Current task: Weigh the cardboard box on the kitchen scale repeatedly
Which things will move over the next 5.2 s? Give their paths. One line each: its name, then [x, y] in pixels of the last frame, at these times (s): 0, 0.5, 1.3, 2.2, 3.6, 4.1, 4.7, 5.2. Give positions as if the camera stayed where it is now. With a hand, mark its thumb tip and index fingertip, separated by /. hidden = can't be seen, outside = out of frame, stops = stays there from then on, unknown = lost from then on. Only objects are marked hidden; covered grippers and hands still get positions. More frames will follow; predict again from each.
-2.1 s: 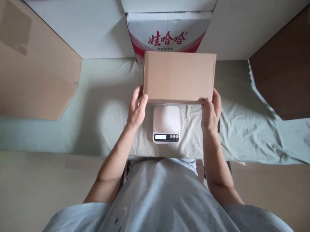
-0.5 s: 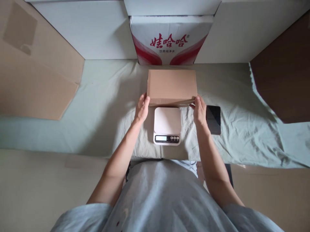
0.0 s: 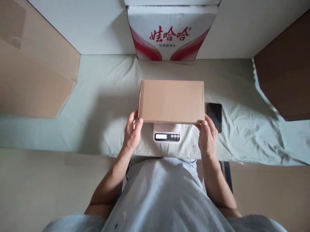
small brown cardboard box: [171, 102] [173, 110] [174, 110] [176, 105] [173, 83] [173, 83] [177, 98] [174, 109]
left hand: [142, 117]/[141, 109] [144, 128]/[142, 119] [135, 125]/[132, 114] [146, 124]/[145, 112] [139, 98]/[143, 98] [144, 94]/[147, 93] [144, 119]/[143, 113] [145, 128]/[143, 122]
right hand: [204, 122]/[199, 113] [204, 131]/[199, 122] [214, 128]/[206, 119] [209, 127]/[203, 117] [200, 100]/[192, 99] [202, 96]/[194, 92] [213, 122]/[206, 113] unknown

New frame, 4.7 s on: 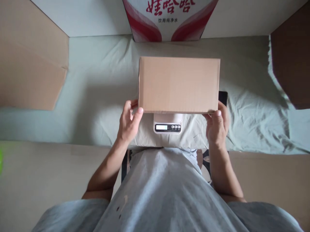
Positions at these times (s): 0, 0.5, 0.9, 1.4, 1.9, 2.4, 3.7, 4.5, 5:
small brown cardboard box: [179, 85] [175, 98] [176, 100] [176, 100] [176, 94] [178, 60] [173, 70] [175, 67] [173, 93]
left hand: [142, 109]/[141, 103] [143, 119]/[142, 113] [130, 114]/[131, 105] [134, 117]/[134, 107] [143, 114]/[140, 104] [145, 77]/[142, 71] [140, 98]/[140, 93] [143, 76]/[145, 72] [137, 112]/[137, 102]

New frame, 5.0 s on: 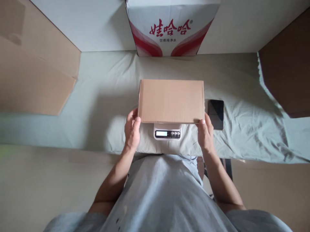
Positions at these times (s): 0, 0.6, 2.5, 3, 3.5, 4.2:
small brown cardboard box: [171, 101] [171, 107] [173, 81] [172, 81] [176, 96] [174, 108]
left hand: [138, 118]/[138, 109] [136, 124]/[138, 115] [145, 87]/[146, 86] [147, 88]/[148, 85] [145, 114]/[141, 104] [139, 120]/[132, 108]
right hand: [201, 120]/[196, 110] [204, 126]/[201, 114] [198, 92]/[197, 85] [197, 92]/[195, 85] [206, 117]/[207, 105] [213, 126]/[210, 115]

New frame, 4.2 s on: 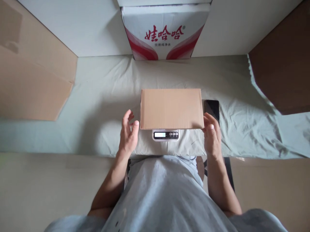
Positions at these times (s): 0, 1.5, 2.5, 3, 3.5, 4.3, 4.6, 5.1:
small brown cardboard box: [172, 109] [172, 76] [169, 82] [169, 78] [174, 99] [171, 110] stops
left hand: [137, 121]/[131, 110] [144, 89]/[141, 82] [137, 97]/[139, 97] [141, 86]/[144, 84] [140, 118]/[140, 108] [127, 124]/[129, 115] [129, 124]/[130, 115] [143, 125]/[142, 116]
right hand: [210, 125]/[206, 115] [205, 91]/[203, 79] [202, 99]/[199, 96] [197, 87]/[192, 83] [208, 118]/[205, 108] [221, 126]/[215, 116] [216, 125]/[211, 115] [201, 125]/[199, 116]

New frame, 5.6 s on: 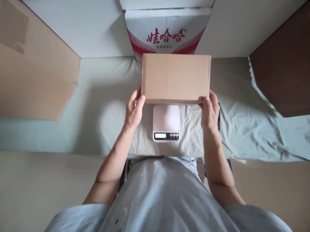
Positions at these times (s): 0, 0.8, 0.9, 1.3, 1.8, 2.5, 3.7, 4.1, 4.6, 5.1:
small brown cardboard box: [176, 78] [169, 84] [169, 84] [169, 84] [170, 84] [172, 87] [171, 108] [171, 108] [170, 108] [175, 78]
left hand: [145, 95]/[145, 87] [143, 98]/[143, 94] [142, 101]/[141, 98] [141, 102]/[142, 99] [143, 92]/[143, 88] [142, 105]/[139, 96] [129, 123]/[127, 115] [131, 124]/[130, 115] [141, 127]/[138, 117] [145, 98]/[142, 89]
right hand: [207, 98]/[203, 90] [199, 97]/[194, 93] [199, 100]/[193, 97] [197, 100]/[192, 97] [197, 95]/[192, 91] [205, 107]/[200, 100] [214, 126]/[207, 118] [213, 126]/[206, 118] [201, 127]/[198, 118] [204, 102]/[203, 91]

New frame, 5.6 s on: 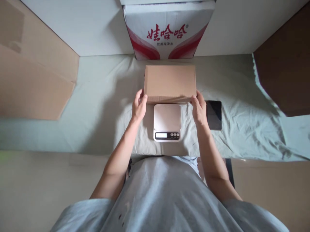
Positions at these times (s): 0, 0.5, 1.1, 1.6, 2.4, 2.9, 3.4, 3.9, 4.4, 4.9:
small brown cardboard box: [170, 83] [170, 83] [170, 83] [174, 77] [172, 110] [171, 110] [171, 110] [172, 110] [176, 80] [171, 81]
left hand: [147, 93]/[145, 89] [132, 106]/[133, 104] [135, 97]/[137, 94] [135, 96]/[136, 88] [140, 125]/[140, 116] [129, 123]/[130, 114] [132, 123]/[133, 115] [140, 127]/[139, 117] [144, 98]/[141, 88] [148, 89]/[145, 85]
right hand: [194, 96]/[192, 88] [199, 103]/[197, 99] [199, 97]/[197, 91] [212, 99]/[205, 87] [202, 129]/[199, 118] [218, 126]/[209, 115] [214, 126]/[208, 116] [208, 128]/[203, 116] [207, 100]/[207, 87] [195, 92]/[196, 84]

